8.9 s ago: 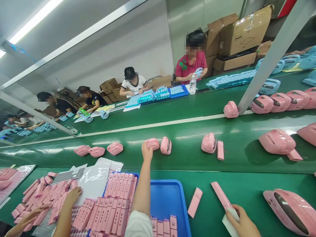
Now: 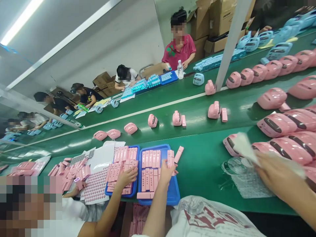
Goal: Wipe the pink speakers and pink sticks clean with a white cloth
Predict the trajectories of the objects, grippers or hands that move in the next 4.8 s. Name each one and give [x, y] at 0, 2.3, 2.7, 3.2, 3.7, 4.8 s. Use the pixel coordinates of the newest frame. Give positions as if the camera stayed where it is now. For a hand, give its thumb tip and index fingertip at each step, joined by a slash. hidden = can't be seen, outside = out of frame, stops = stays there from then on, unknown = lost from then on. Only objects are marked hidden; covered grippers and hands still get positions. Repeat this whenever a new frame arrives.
white cloth: [245, 147] [251, 137] [244, 144] [193, 167] [200, 154] [211, 149]
pink stick: [170, 159] [176, 143] [186, 168] [202, 195] [190, 174] [189, 168]
left hand: [133, 164]/[135, 163] [150, 184]/[151, 190] [160, 185]/[161, 183] [174, 158]/[200, 164] [149, 177]/[154, 180] [129, 164]/[131, 167]
right hand: [253, 167]/[246, 158] [239, 145]/[242, 141] [248, 129]/[250, 139] [198, 191]/[183, 176] [215, 165]/[203, 154] [217, 147]/[206, 147]

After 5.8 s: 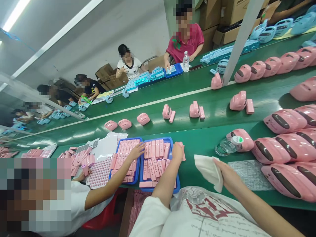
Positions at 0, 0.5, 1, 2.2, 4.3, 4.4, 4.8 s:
white cloth: [209, 170] [232, 162] [207, 150] [196, 166] [211, 163] [206, 154] [188, 155]
pink stick: hidden hidden [182, 153] [191, 148] [198, 149] stops
pink stick: hidden hidden hidden hidden [168, 148] [173, 150] [191, 159]
right hand: [210, 160]/[208, 162] [239, 153]/[235, 151] [208, 152]/[203, 149] [205, 180]/[193, 173] [214, 153]/[211, 152] [209, 149]/[203, 147] [193, 165]/[185, 156]

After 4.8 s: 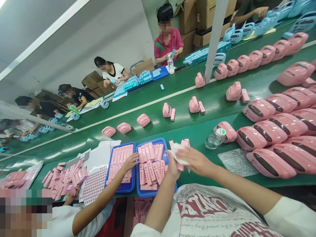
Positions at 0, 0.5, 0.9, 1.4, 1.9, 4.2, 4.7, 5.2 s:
white cloth: [179, 153] [202, 144] [203, 144] [180, 171] [253, 130] [236, 126] [183, 148] [197, 141]
pink speaker: [143, 120] [143, 120] [143, 120] [143, 120] [143, 120] [173, 173] [179, 167] [185, 162]
pink stick: [182, 157] [180, 155] [185, 154] [185, 160] [186, 163] hidden hidden hidden
left hand: [166, 148]/[184, 151] [183, 154]/[184, 151] [186, 154]/[186, 149] unknown
right hand: [184, 162]/[175, 155] [212, 135]/[202, 134] [216, 137]/[203, 133] [191, 180]/[179, 174] [254, 130]/[249, 127] [234, 124]/[230, 130] [195, 170]/[181, 153] [197, 158]/[187, 143]

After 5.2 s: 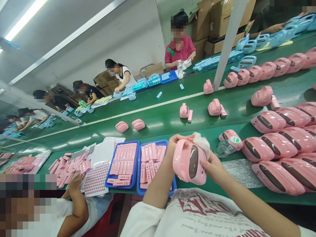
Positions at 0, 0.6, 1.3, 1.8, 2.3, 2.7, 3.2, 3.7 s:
white cloth: [202, 144] [205, 151] [198, 145] [200, 144] [194, 139] [195, 133] [208, 139] [192, 164]
pink speaker: [190, 162] [190, 149] [195, 155] [201, 164] [186, 149] [194, 149] [195, 147] [186, 147]
left hand: [192, 145]/[187, 144] [191, 159]/[181, 144] [191, 163]/[189, 149] [194, 168]/[192, 156] [187, 149]/[192, 148] [181, 145]/[196, 149] [174, 145]/[191, 146] [176, 141]/[177, 137]
right hand: [201, 161]/[192, 146] [200, 149]/[196, 143] [203, 134]/[204, 146] [197, 143]/[200, 153] [190, 150]/[183, 149] [204, 145]/[198, 133] [212, 150]/[200, 138] [195, 149]/[193, 147]

